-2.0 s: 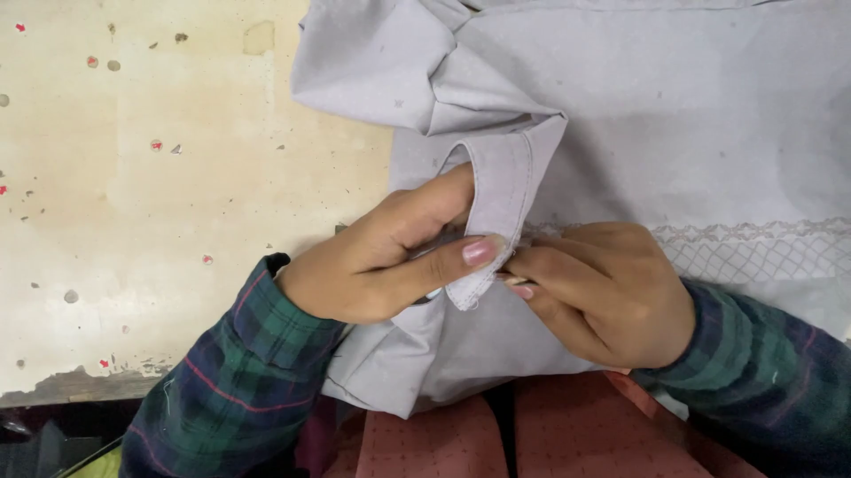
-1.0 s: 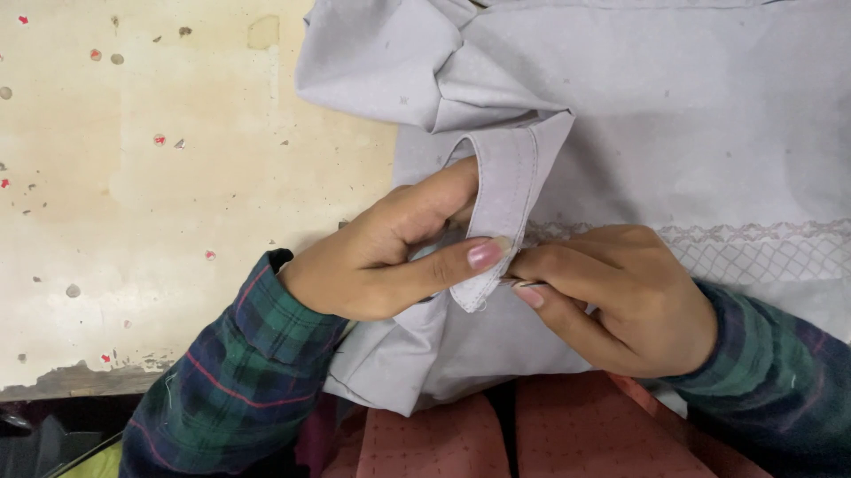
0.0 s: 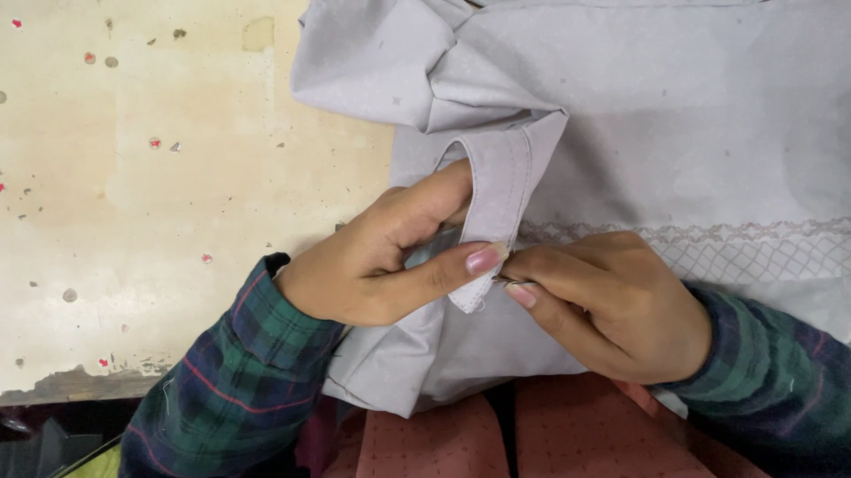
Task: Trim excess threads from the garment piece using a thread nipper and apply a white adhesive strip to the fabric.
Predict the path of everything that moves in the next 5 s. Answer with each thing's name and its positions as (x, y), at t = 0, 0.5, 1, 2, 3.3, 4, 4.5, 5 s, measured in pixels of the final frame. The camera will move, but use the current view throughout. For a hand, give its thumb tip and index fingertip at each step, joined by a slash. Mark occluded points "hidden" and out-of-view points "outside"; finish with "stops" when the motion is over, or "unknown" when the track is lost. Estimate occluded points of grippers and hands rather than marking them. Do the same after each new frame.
green thread nipper with black blades: (524, 281) (523, 281) (524, 280) (525, 291) (522, 294) (531, 297) (524, 295) (547, 284)
left hand: (492, 252)/(495, 252) (495, 250)/(513, 240) (494, 250)/(541, 203) (494, 255)/(519, 237) (500, 255)/(526, 229) (496, 255)/(519, 233) (499, 254)/(526, 225) (500, 259)/(511, 245)
right hand: (520, 289)/(501, 275) (521, 290)/(499, 274) (521, 286)/(504, 280) (522, 294)/(497, 277) (517, 293)/(498, 276) (530, 293)/(510, 273) (517, 295)/(501, 282) (549, 287)/(513, 277)

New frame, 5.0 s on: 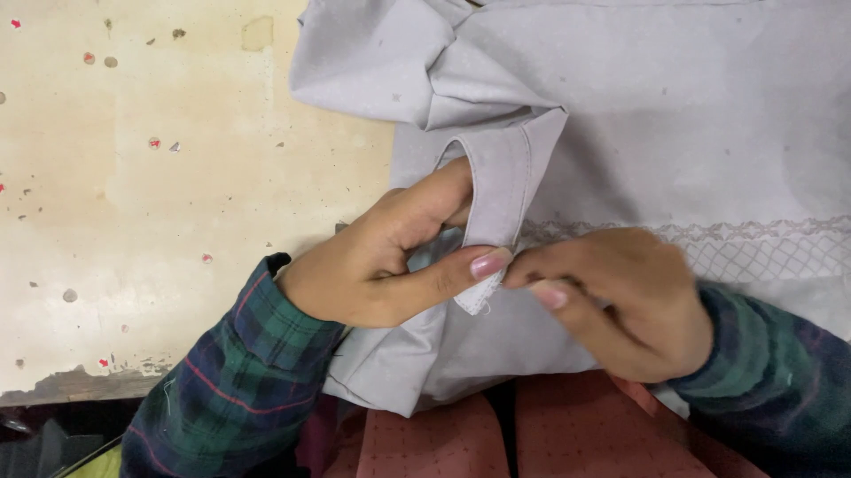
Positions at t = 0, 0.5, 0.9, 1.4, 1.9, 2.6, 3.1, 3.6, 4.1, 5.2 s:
light gray shirt with embroidered placket: (598, 165) (596, 164) (596, 164) (599, 163) (602, 162) (601, 163) (604, 161) (565, 167) (499, 181) (498, 199)
green thread nipper with black blades: (545, 283) (527, 281) (527, 280) (529, 278) (532, 276) (531, 276) (603, 261) (535, 201) (507, 185) (511, 182)
left hand: (497, 258)/(508, 244) (493, 254)/(512, 243) (495, 255)/(515, 240) (495, 253)/(513, 241) (496, 255)/(522, 234) (495, 253)/(517, 244) (497, 251)/(529, 229) (359, 195)/(332, 217) (278, 305)/(255, 303) (434, 320)/(380, 244)
right hand: (547, 286)/(511, 275) (525, 282)/(506, 273) (524, 282)/(504, 272) (525, 286)/(511, 282) (533, 281)/(512, 267) (526, 277)/(504, 267) (568, 249)/(531, 242) (504, 218)/(503, 189) (470, 238)/(483, 175) (466, 228)/(483, 168)

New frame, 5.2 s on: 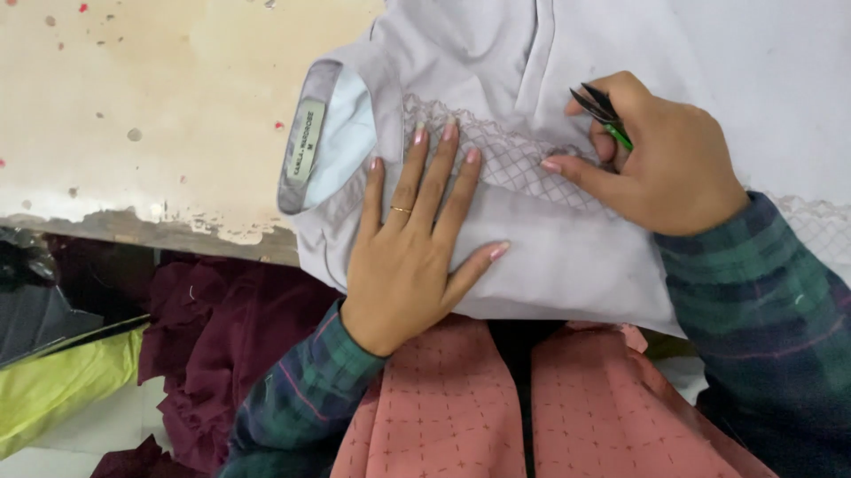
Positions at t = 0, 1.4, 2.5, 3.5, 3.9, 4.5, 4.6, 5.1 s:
light gray shirt with embroidered placket: (605, 133) (687, 113) (807, 121) (828, 92) (823, 87) (807, 91) (806, 90) (796, 91)
green thread nipper with black blades: (612, 125) (655, 61) outside outside (644, 206) (630, 199) (628, 199) (620, 195)
left hand: (509, 244)/(478, 151) (430, 130)/(419, 134) (625, 150)/(637, 132) (638, 82)/(622, 111) (643, 111)/(621, 160) (635, 121)/(611, 156) stops
right hand: (551, 165)/(583, 107) (598, 93)/(624, 44) (800, 39)/(849, 25) (765, 42)/outside (629, 212)/(579, 198) (619, 208)/(592, 198) (617, 209)/(594, 201) (610, 206)/(594, 195)

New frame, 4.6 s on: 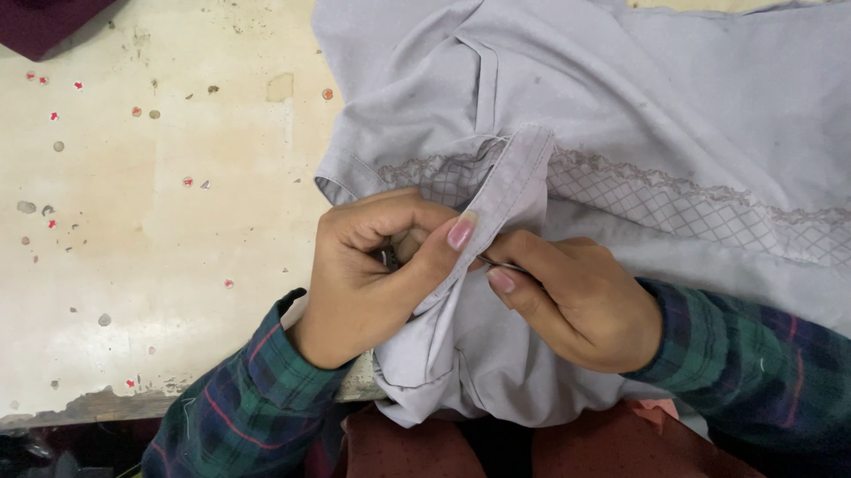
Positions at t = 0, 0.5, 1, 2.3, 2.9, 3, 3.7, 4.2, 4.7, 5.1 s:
green thread nipper with black blades: (512, 268) (506, 265) (508, 264) (498, 256) (510, 254) (510, 254) (521, 254) (530, 253) stops
left hand: (470, 224)/(466, 250) (471, 222)/(468, 252) (473, 225)/(471, 254) (480, 224)/(482, 252) (473, 223)/(480, 246) (473, 223)/(480, 246) (477, 227)/(478, 247) (476, 226)/(489, 234) (477, 227)/(491, 235) (479, 228)/(494, 239)
right hand: (501, 281)/(490, 272) (498, 278)/(488, 268) (499, 277)/(494, 271) (498, 262)/(488, 250) (505, 263)/(499, 256) (505, 263)/(498, 258) (519, 258)/(515, 268) (515, 258)/(502, 249) stops

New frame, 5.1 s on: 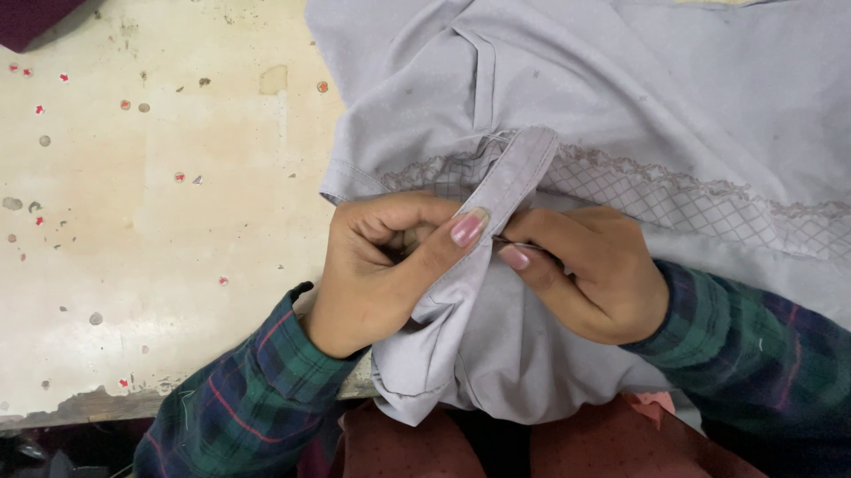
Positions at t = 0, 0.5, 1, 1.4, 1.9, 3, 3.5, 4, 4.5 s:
green thread nipper with black blades: (532, 248) (590, 250) (568, 277) (516, 377) (551, 257) (545, 252) (552, 263) (540, 259) (527, 270)
left hand: (477, 224)/(491, 236) (481, 232)/(487, 240) (498, 241)/(499, 251) (489, 225)/(488, 238) (483, 231)/(498, 232) (486, 233)/(495, 250) (484, 232)/(497, 240) (486, 236)/(499, 235) (488, 239)/(500, 241)
right hand: (514, 255)/(498, 244) (526, 257)/(523, 231) (501, 250)/(517, 251) (500, 339)/(489, 327) (525, 258)/(514, 255) (521, 260)/(506, 252) (530, 270)/(512, 274) (520, 266)/(506, 258) (516, 268)/(512, 264)

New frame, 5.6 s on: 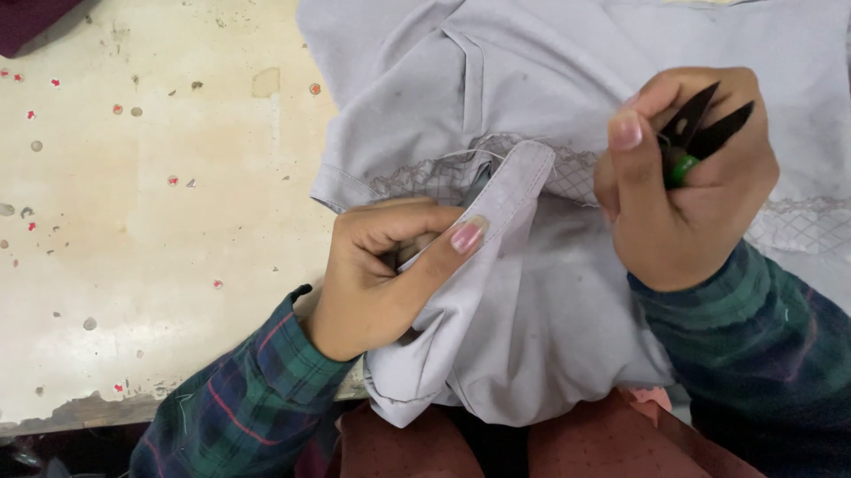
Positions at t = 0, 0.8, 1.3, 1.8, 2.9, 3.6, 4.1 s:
light gray shirt with embroidered placket: (572, 174) (533, 192) (535, 223) (518, 221) (350, 82) (379, 168) (366, 192)
green thread nipper with black blades: (683, 157) hidden hidden hidden hidden outside outside
left hand: (474, 231)/(487, 238) (235, 235)/(223, 219) (407, 327)/(377, 254) (316, 425)/(316, 425) unknown
right hand: (636, 115)/(635, 120) outside unknown

